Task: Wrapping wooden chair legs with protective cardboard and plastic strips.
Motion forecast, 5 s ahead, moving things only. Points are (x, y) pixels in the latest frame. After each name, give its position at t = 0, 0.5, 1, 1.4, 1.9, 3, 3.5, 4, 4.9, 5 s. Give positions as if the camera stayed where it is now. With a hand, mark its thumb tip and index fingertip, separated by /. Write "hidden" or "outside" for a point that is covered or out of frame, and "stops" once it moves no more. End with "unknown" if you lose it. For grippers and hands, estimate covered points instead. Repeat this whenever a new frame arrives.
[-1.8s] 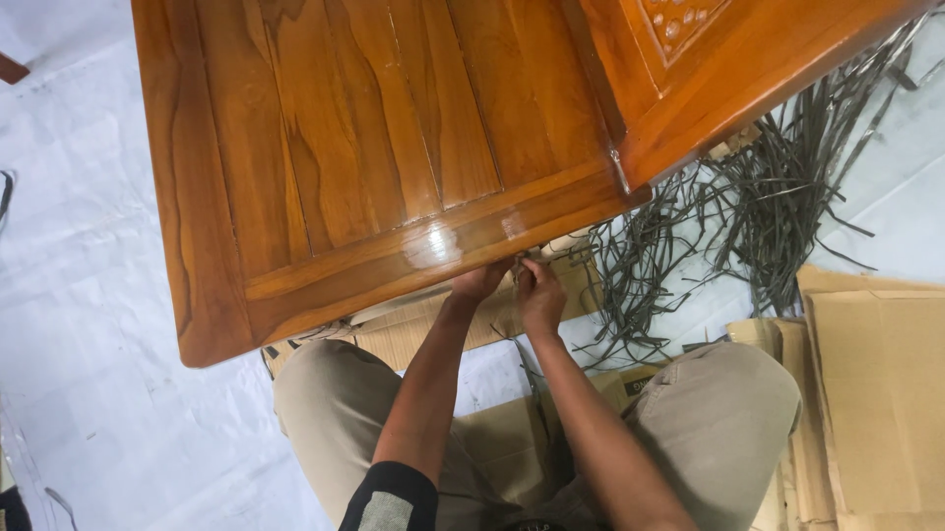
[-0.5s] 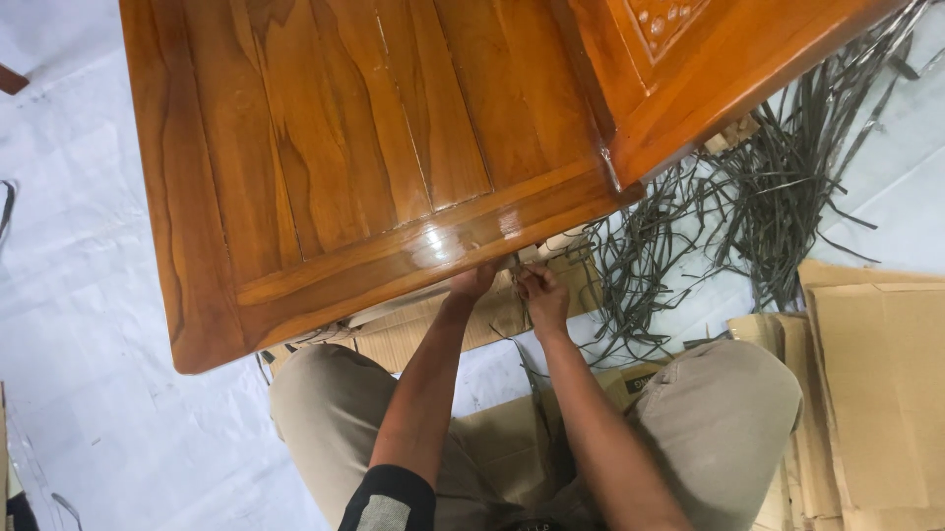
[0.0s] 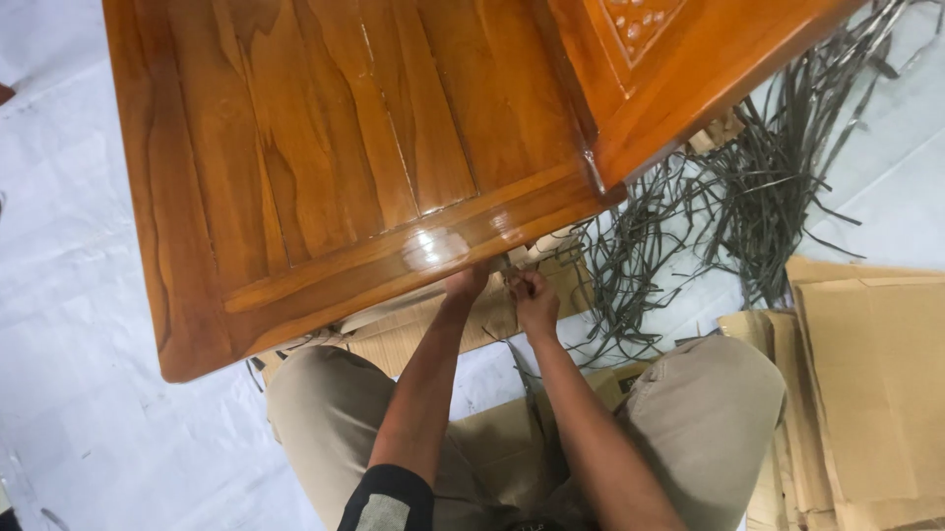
left hand: (486, 253)/(483, 245) (496, 260)/(487, 262) (503, 265)/(495, 264) (498, 270)/(495, 265) (494, 267)/(496, 253) (484, 268)/(498, 251) (479, 261)/(501, 246) (480, 262)/(499, 245) (494, 265)/(496, 248) (494, 264)/(490, 249)

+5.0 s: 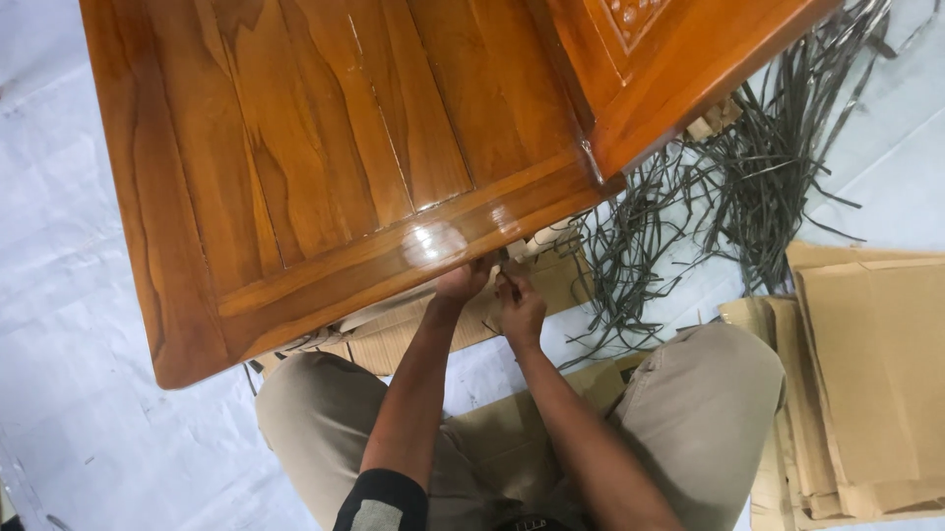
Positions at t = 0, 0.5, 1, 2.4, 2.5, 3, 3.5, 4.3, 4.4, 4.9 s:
dark plastic tie strip: hidden hidden (513, 346) (487, 348) (483, 336) (467, 316) (454, 302) (447, 297) stops
left hand: (488, 260)/(484, 245) (478, 252)/(484, 251) (483, 328)/(483, 319) (444, 291)/(436, 261) (443, 287)/(434, 257) (441, 287)/(431, 269) (421, 278)/(417, 279) (421, 273)/(413, 284) (420, 272)/(412, 284) (409, 273)/(408, 287)
right hand: (500, 280)/(501, 278) (515, 318)/(514, 319) (539, 319)/(535, 314) (490, 353)/(487, 342) (488, 352)/(485, 340) (473, 325)/(472, 322) (460, 288)/(456, 291) (451, 291)/(449, 282) (451, 291)/(450, 280) (451, 299)/(450, 295)

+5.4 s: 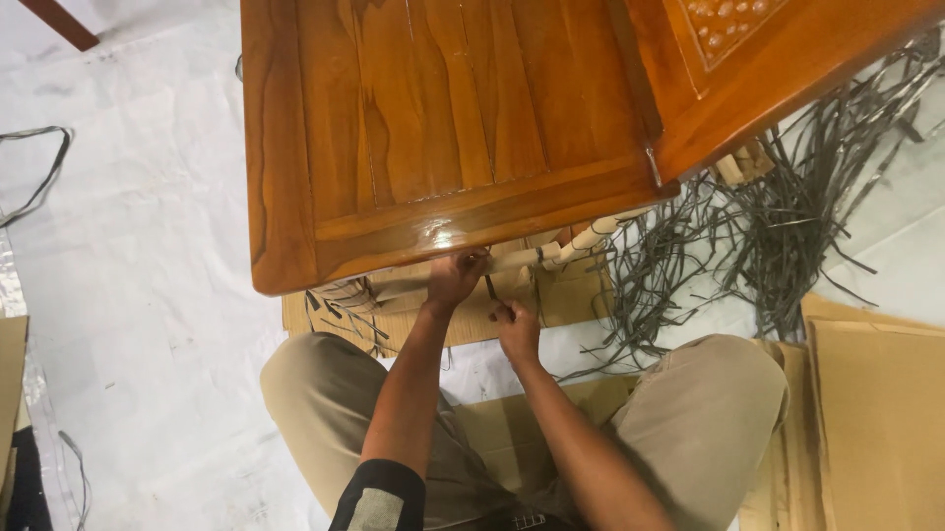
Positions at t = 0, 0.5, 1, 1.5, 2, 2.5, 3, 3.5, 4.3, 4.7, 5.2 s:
dark plastic tie strip: (492, 289) (492, 284) (498, 258) (503, 262) (490, 268) (491, 281) (491, 284) (493, 271) stops
right hand: (497, 303)/(494, 310) (499, 296)/(500, 299) (508, 242)/(506, 256) (510, 237)/(501, 243) (510, 280)/(498, 276) (488, 287)/(500, 268) (493, 283)/(502, 265) (493, 273)/(493, 278) (500, 287)/(504, 291) (501, 296)/(503, 299) (502, 289)/(503, 289)

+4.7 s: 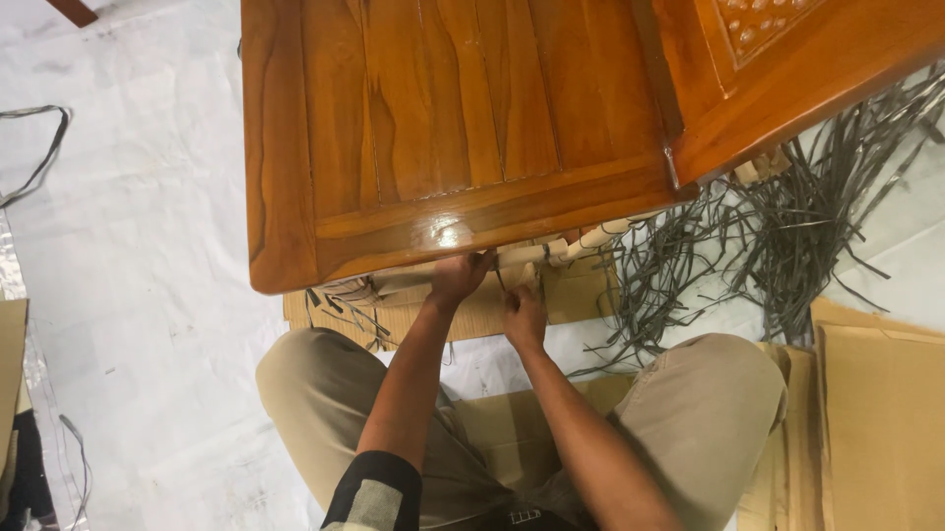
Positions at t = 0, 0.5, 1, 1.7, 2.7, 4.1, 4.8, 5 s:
left hand: (497, 250)/(477, 269) (503, 261)/(485, 268) (494, 260)/(492, 260) (492, 255)/(504, 253) (498, 254)/(509, 255) (485, 251)/(494, 243) (486, 257)/(483, 251) (478, 257)/(475, 252)
right hand: (507, 294)/(508, 297) (509, 288)/(510, 288) (507, 265)/(503, 266) (506, 265)/(506, 262) (510, 265)/(510, 266) (508, 276)/(506, 273) (505, 266)/(502, 263) (500, 267)/(500, 263)

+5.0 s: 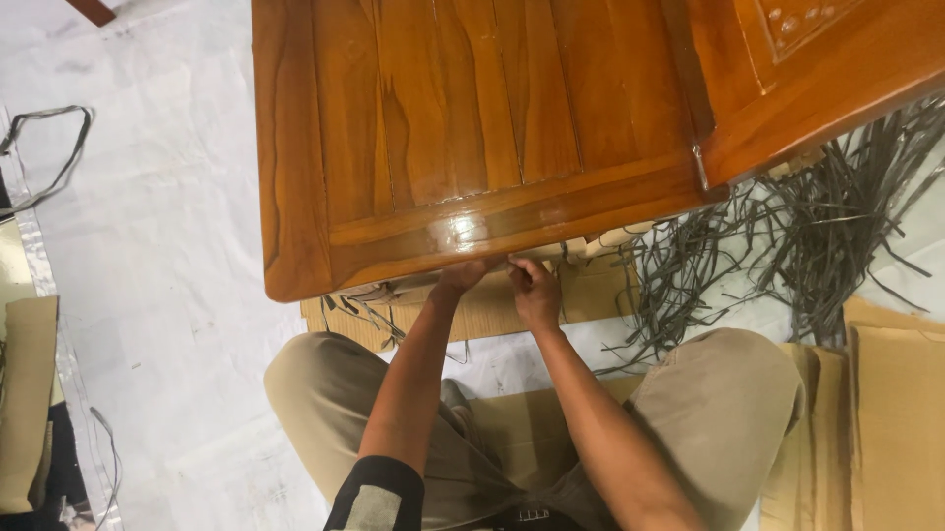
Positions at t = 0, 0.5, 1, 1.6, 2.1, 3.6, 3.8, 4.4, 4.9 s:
left hand: (484, 254)/(482, 249) (505, 258)/(507, 248) (504, 261)/(514, 243) (499, 258)/(514, 245) (495, 258)/(512, 249) (500, 256)/(508, 247) (497, 251)/(507, 244) (488, 245)/(494, 243) (520, 252)/(528, 246)
right hand: (507, 266)/(507, 261) (515, 263)/(514, 261) (516, 263)/(519, 261) (516, 262)/(513, 257) (512, 266)/(514, 260) (509, 271)/(512, 268) (511, 274)/(513, 272) (498, 290)/(501, 286) (535, 324)/(535, 319)

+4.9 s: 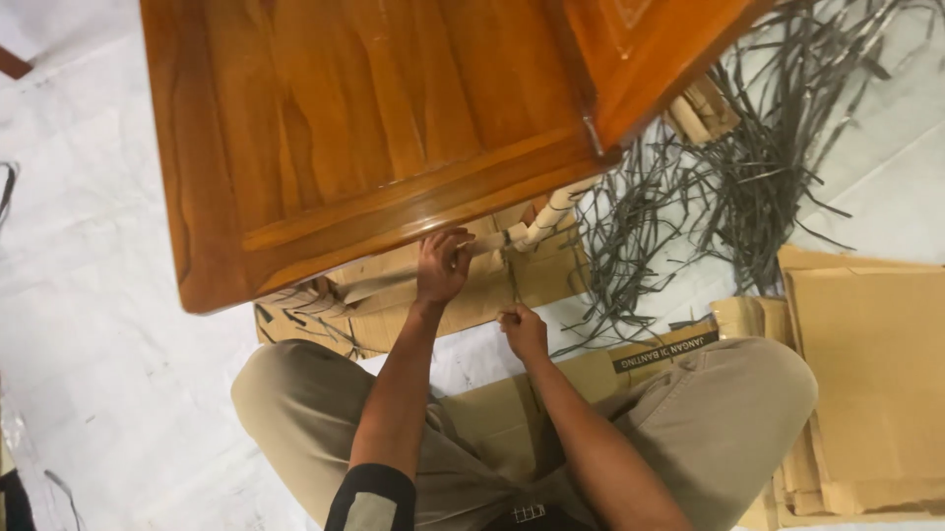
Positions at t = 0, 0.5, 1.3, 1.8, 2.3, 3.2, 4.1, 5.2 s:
dark plastic tie strip: hidden (606, 280) (532, 307) (485, 316) (461, 319) (462, 329) (428, 302) (419, 276)
left hand: (470, 249)/(476, 242) (552, 328)/(557, 326) (529, 302)/(527, 309) (489, 303)/(490, 303) (462, 308)/(461, 309) (413, 285)/(400, 260) (392, 256)/(392, 269) (405, 264)/(400, 273)
right hand: (501, 319)/(501, 314) (606, 282)/(615, 274) (541, 313)/(536, 302) (491, 335)/(493, 329) (477, 307)/(473, 300) (448, 298)/(454, 301) (425, 281)/(427, 282) (419, 277)/(422, 282)

